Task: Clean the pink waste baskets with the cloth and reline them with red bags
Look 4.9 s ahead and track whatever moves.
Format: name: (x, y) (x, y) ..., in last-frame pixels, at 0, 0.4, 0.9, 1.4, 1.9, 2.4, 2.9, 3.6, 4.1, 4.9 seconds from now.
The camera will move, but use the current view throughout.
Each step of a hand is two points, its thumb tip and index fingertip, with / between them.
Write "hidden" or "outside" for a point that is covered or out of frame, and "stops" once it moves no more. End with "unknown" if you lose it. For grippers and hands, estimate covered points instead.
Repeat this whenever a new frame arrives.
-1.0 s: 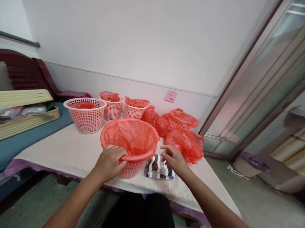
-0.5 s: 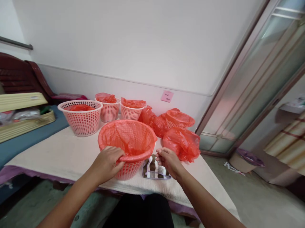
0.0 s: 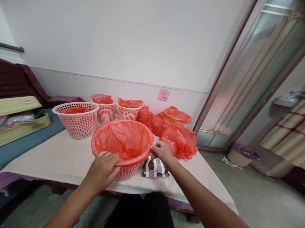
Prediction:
pink waste basket: (123, 156) (122, 155) (122, 154) (116, 154) (116, 155) (115, 155) (122, 153) (131, 155) (131, 155) (128, 155)
red plastic bin liner: (123, 141) (122, 141) (122, 144) (116, 148) (116, 149) (113, 149) (122, 146) (133, 143) (131, 145) (129, 145)
left hand: (118, 163)/(116, 167) (117, 164)/(116, 166) (112, 169)/(111, 168) (100, 176)/(100, 175) (100, 176)/(100, 177) (97, 174)/(97, 174) (104, 171)/(104, 171) (113, 185)/(114, 188) (104, 159)/(107, 163) (116, 155)/(115, 167)
right hand: (150, 147)/(154, 149) (151, 153)/(152, 153) (153, 145)/(154, 147) (150, 143)/(149, 147) (148, 147)/(149, 148) (152, 153)/(152, 152) (152, 160)/(141, 158) (155, 155)/(152, 159) (155, 158)/(148, 158) (157, 141)/(160, 147)

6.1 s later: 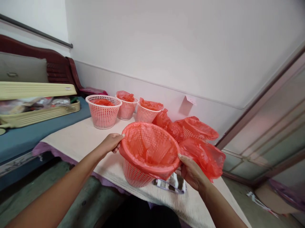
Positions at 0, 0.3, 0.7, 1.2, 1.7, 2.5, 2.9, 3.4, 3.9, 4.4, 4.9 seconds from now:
pink waste basket: (147, 159) (147, 159) (147, 159) (148, 159) (147, 159) (147, 158) (147, 159) (149, 157) (156, 156) (150, 152) (145, 151)
red plastic bin liner: (150, 149) (150, 148) (150, 148) (150, 148) (150, 147) (150, 145) (149, 145) (151, 144) (154, 144) (149, 146) (144, 145)
left hand: (126, 135)/(121, 143) (126, 135)/(119, 143) (127, 132)/(121, 139) (130, 135)/(119, 146) (127, 136)/(119, 142) (146, 167)/(147, 153) (140, 166)/(142, 157) (138, 164)/(142, 156) (149, 174)/(156, 156) (144, 171)/(142, 166) (134, 173)/(134, 170)
right hand: (177, 153)/(178, 159) (176, 154)/(175, 157) (176, 154)/(174, 156) (176, 154)/(174, 157) (177, 154)/(174, 156) (178, 156)/(174, 155) (177, 164)/(177, 161) (172, 170)/(172, 168) (173, 168)/(172, 170) (168, 195)/(166, 194) (169, 200)/(168, 200)

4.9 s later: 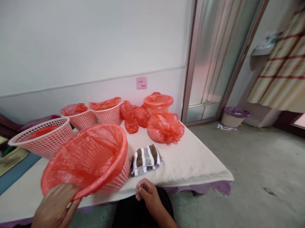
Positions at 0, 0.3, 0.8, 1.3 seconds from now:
pink waste basket: (91, 163) (120, 159) (179, 151) (179, 143)
red plastic bin liner: (86, 158) (117, 150) (175, 136) (182, 131)
right hand: (137, 188)/(138, 188) (139, 193)/(138, 193) (184, 186)/(183, 182) (188, 169)/(195, 163)

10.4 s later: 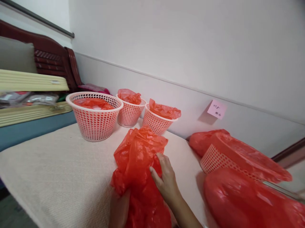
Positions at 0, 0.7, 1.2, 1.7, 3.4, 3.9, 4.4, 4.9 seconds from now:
crumpled red plastic bag: (141, 174) (138, 175) (139, 173) (135, 168) (186, 192) (182, 190) (181, 190) (175, 187)
left hand: (132, 186)/(128, 176) (127, 188)/(126, 182) (128, 188)/(124, 181) (126, 188)/(124, 181) (158, 214)/(164, 203) (167, 216)/(162, 195) (163, 213)/(168, 208) (160, 216)/(165, 207)
right hand: (152, 167)/(154, 154) (151, 173)/(150, 165) (146, 192)/(143, 181) (139, 180)/(140, 165) (162, 194)/(157, 187) (166, 190)/(164, 194) (164, 179)/(162, 183) (164, 121)/(162, 115)

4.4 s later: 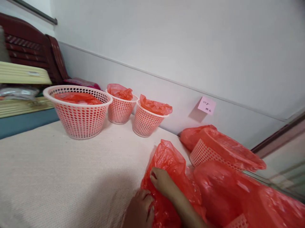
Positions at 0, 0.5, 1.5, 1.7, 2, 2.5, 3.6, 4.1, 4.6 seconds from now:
crumpled red plastic bag: (169, 184) (165, 181) (166, 203) (170, 206) (168, 199) (169, 199) (167, 189) (169, 194) (171, 198)
pale pink waste basket: (149, 119) (147, 119) (130, 152) (127, 152) (124, 149) stops
filled red plastic bag: (155, 106) (154, 106) (144, 130) (143, 132) (143, 133) (141, 135) (151, 112) (196, 104) (205, 114)
left hand: (151, 208)/(156, 203) (149, 211)/(154, 201) (150, 206)/(155, 200) (150, 206)/(155, 202) (149, 206)/(153, 199) (148, 207)/(153, 201) (149, 204)/(151, 193) unknown
right hand: (153, 174)/(151, 178) (155, 117)/(153, 111) (146, 159)/(147, 165) (135, 164)/(139, 171) (142, 143)/(149, 140) (136, 137)/(142, 133) (175, 83)/(180, 83) (249, 59)/(250, 47) (229, 71)/(228, 65)

